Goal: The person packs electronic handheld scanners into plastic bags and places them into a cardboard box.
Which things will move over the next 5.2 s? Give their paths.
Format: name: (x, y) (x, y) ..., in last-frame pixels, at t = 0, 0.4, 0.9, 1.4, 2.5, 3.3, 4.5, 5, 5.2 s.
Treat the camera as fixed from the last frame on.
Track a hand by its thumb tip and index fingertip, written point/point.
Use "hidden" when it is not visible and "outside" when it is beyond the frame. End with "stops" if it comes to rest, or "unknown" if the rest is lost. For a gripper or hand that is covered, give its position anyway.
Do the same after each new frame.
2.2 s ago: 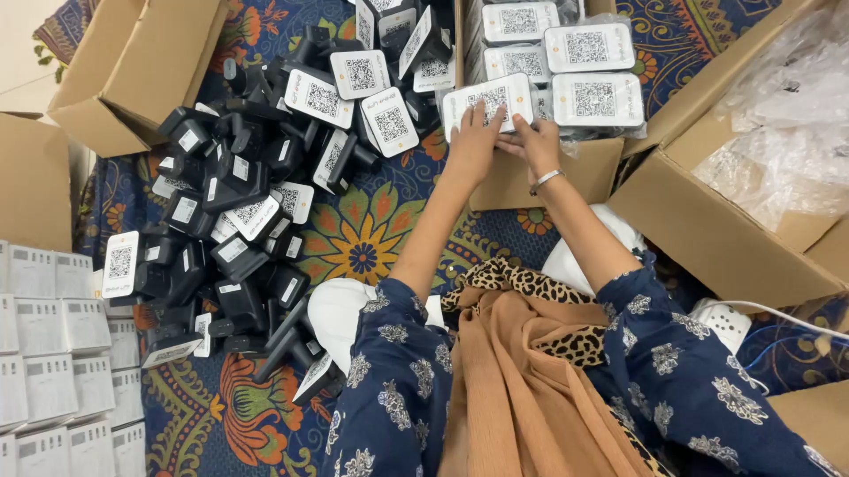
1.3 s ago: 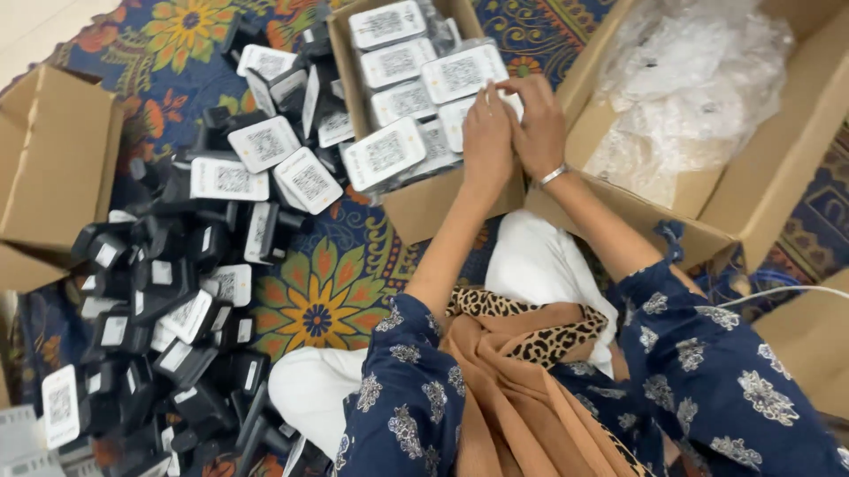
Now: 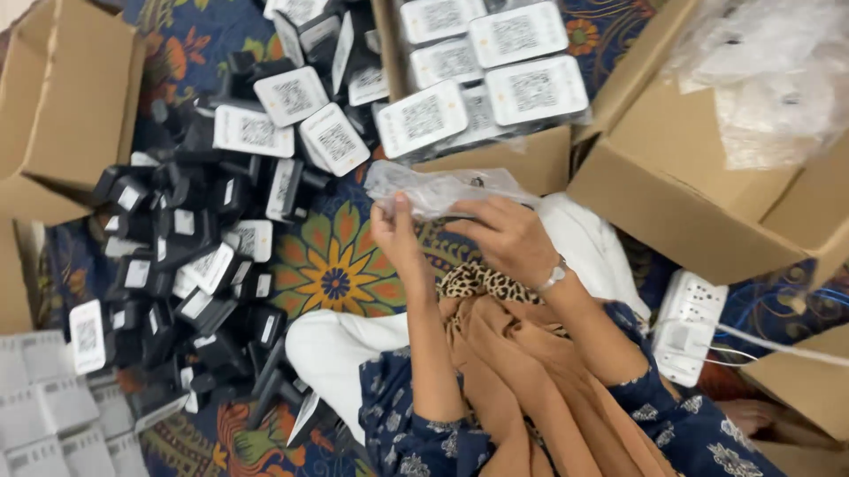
clear plastic bag: (444, 191) (404, 211) (425, 204) (423, 225) (426, 209) (306, 260) (340, 269) (384, 230) (389, 226)
black scanner with white QR-code face: (186, 232) (186, 232) (186, 232) (186, 232) (186, 232) (186, 232) (439, 251) (475, 287) (467, 222)
left hand: (404, 195)/(401, 191) (354, 230)/(349, 218) (363, 236)/(358, 221) (352, 232)/(364, 237) (492, 255)/(439, 206) (274, 297)/(281, 289) (309, 265)/(299, 250) (352, 215)/(351, 218) (352, 215)/(350, 210)
right hand: (472, 232)/(456, 223) (508, 192)/(483, 207) (500, 204)/(498, 204) (475, 220)/(461, 218) (489, 209)/(480, 173) (315, 217)/(313, 221) (465, 209)/(461, 220) (493, 231)/(490, 229) (530, 174)/(512, 164)

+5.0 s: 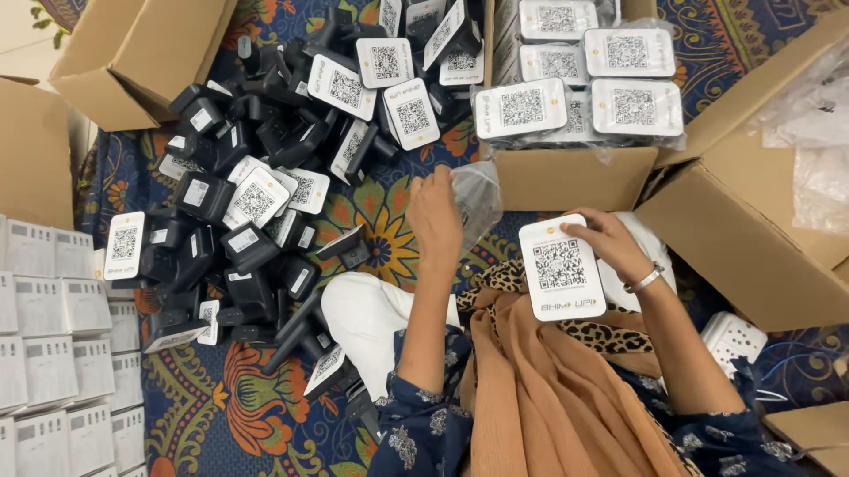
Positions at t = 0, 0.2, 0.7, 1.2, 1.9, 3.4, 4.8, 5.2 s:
clear plastic bag: (475, 199) (483, 196) (498, 231) (511, 253) (465, 217) (470, 216) (481, 219) (483, 218)
black scanner with white QR-code face: (561, 268) (593, 195) (560, 193) (535, 221) (488, 207) (470, 235) (479, 236) (484, 232)
left hand: (450, 178)/(447, 180) (451, 177)/(449, 172) (490, 165)/(489, 164) (488, 188)/(492, 174) (520, 206)/(526, 185) (438, 201)/(458, 174) (468, 196)/(463, 190) (467, 192)/(456, 185)
right hand: (568, 230)/(562, 228) (635, 176)/(614, 166) (587, 220)/(576, 195) (557, 220)/(547, 218) (530, 214)/(521, 209) (502, 199)/(479, 191) (490, 196)/(482, 191) (484, 199)/(486, 187)

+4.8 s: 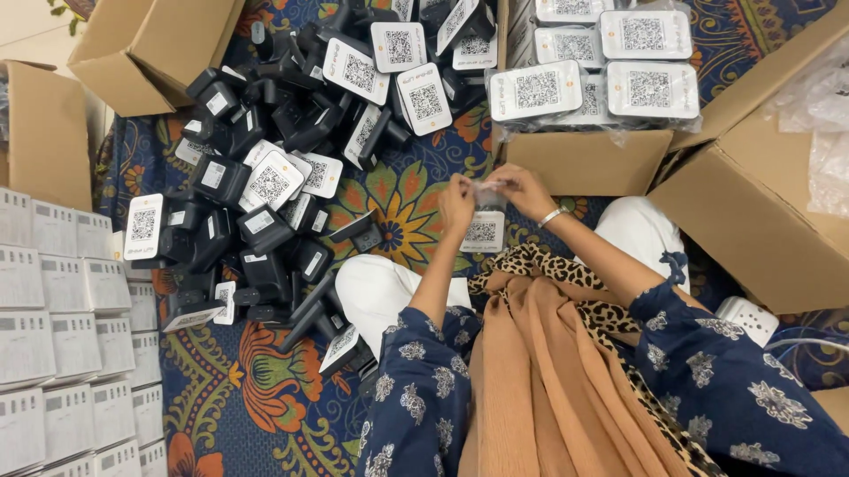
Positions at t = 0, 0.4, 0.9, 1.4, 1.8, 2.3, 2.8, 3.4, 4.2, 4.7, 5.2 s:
clear plastic bag: (486, 212) (487, 211) (478, 210) (540, 5) (530, 38) (536, 42) (542, 21) stops
black scanner with white QR-code face: (483, 229) (487, 225) (478, 221) (540, 5) (530, 38) (536, 42) (542, 21) stops
clear plastic bag: hidden hidden hidden hidden hidden hidden hidden (839, 68) (683, 135) (561, 179) (447, 173)
left hand: (473, 188)/(467, 182) (472, 184)/(460, 177) (477, 189)/(464, 183) (527, 34)/outside (548, 82)/(536, 46) (543, 88)/(543, 57) (727, 62)/(743, 20) (752, 122)/(751, 106) (630, 152)/(592, 95) (514, 180)/(529, 171) (413, 206)/(409, 154)
right hand: (495, 189)/(487, 183) (489, 192)/(492, 180) (486, 193)/(490, 187) (571, 12)/(562, 24) (549, 55)/(547, 60) (553, 64)/(562, 39) (777, 27)/(772, 16) (784, 109)/(794, 95) (632, 148)/(636, 128) (606, 166)/(587, 129) (515, 152)/(508, 147)

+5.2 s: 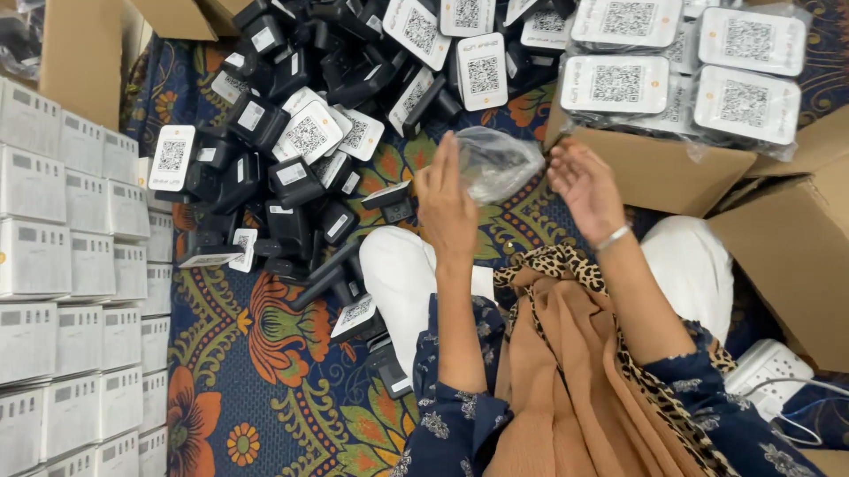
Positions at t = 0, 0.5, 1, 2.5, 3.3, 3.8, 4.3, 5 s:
clear plastic bag: (496, 163) (394, 185) (445, 166) (512, 190) (519, 162) (503, 176) (496, 192) (488, 202)
black scanner with white QR-code face: (391, 201) (458, 198) (545, 194) (504, 194) (495, 186) (484, 195) (489, 202) (486, 205)
left hand: (455, 192)/(462, 138) (361, 195)/(354, 172) (425, 186)/(419, 159) (522, 219)/(537, 171) (493, 119)/(512, 97) (499, 148)/(502, 141) (493, 159)/(509, 146) (490, 198)/(495, 149)
right hand: (570, 151)/(562, 143) (392, 190)/(379, 189) (582, 192)/(570, 191) (525, 186)/(535, 188) (574, 186)/(575, 176) (528, 194)/(538, 171) (519, 171)/(519, 166) (486, 199)/(502, 182)

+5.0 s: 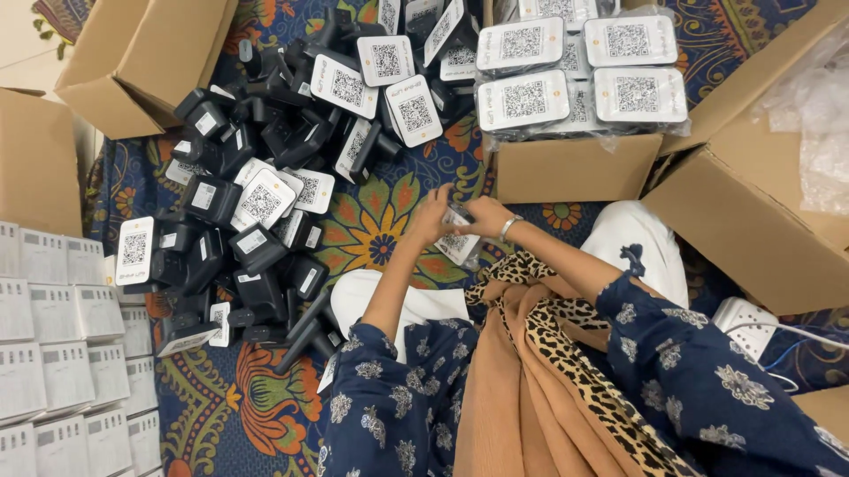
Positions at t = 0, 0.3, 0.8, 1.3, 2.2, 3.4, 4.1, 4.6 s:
clear plastic bag: (458, 238) (454, 138) outside (525, 1) (512, 9) stops
black scanner with white QR-code face: (456, 242) (455, 136) outside (522, 1) (512, 9) stops
clear plastic bag: hidden hidden hidden hidden (797, 165) (559, 224) (540, 180) (520, 178)
left hand: (459, 234)/(454, 187) (454, 157)/(426, 116) (557, 99)/(538, 64) (549, 91)/(533, 58) (758, 159)/(768, 128) (485, 197)/(489, 194) (471, 212)/(469, 200) (454, 200)/(455, 197)
right hand: (456, 235)/(468, 216) (467, 133)/(467, 140) outside (537, 8)/outside (762, 200)/(759, 172) (606, 163)/(598, 140) (586, 173)/(605, 142) (565, 187)/(587, 157)

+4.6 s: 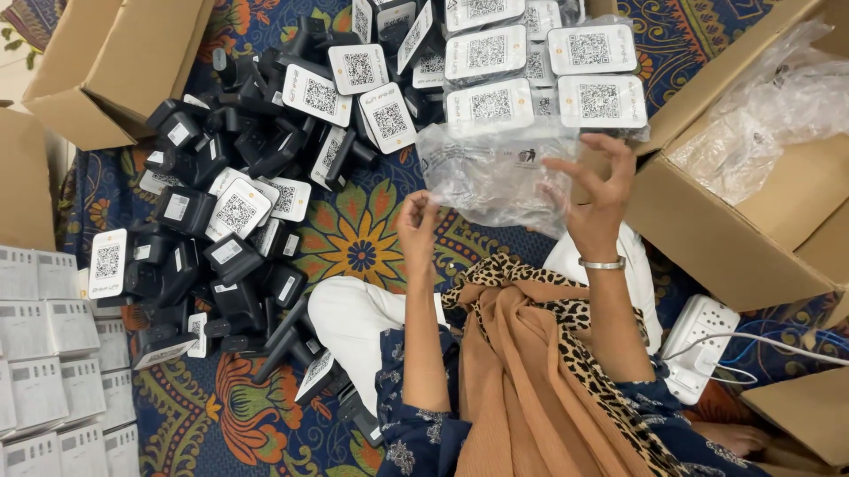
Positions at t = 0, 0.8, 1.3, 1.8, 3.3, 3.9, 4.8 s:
clear plastic bag: (497, 176) (505, 218) (517, 229) (528, 267) (418, 200) (331, 214) (375, 226)
black scanner with white QR-code face: (345, 154) (345, 154) (345, 154) (345, 154) (345, 154) (345, 154) (432, 165)
left hand: (434, 200)/(435, 197) (437, 199)/(438, 198) (450, 218)/(450, 177) (449, 198)/(466, 205) (429, 204)/(421, 186) (310, 227)/(309, 214) (355, 223)/(349, 201)
right hand: (541, 185)/(561, 155) (504, 265)/(489, 191) (514, 223)/(488, 198) (501, 267)/(484, 201) (459, 237)/(442, 170) (348, 172)/(375, 173) (482, 188)/(482, 183)

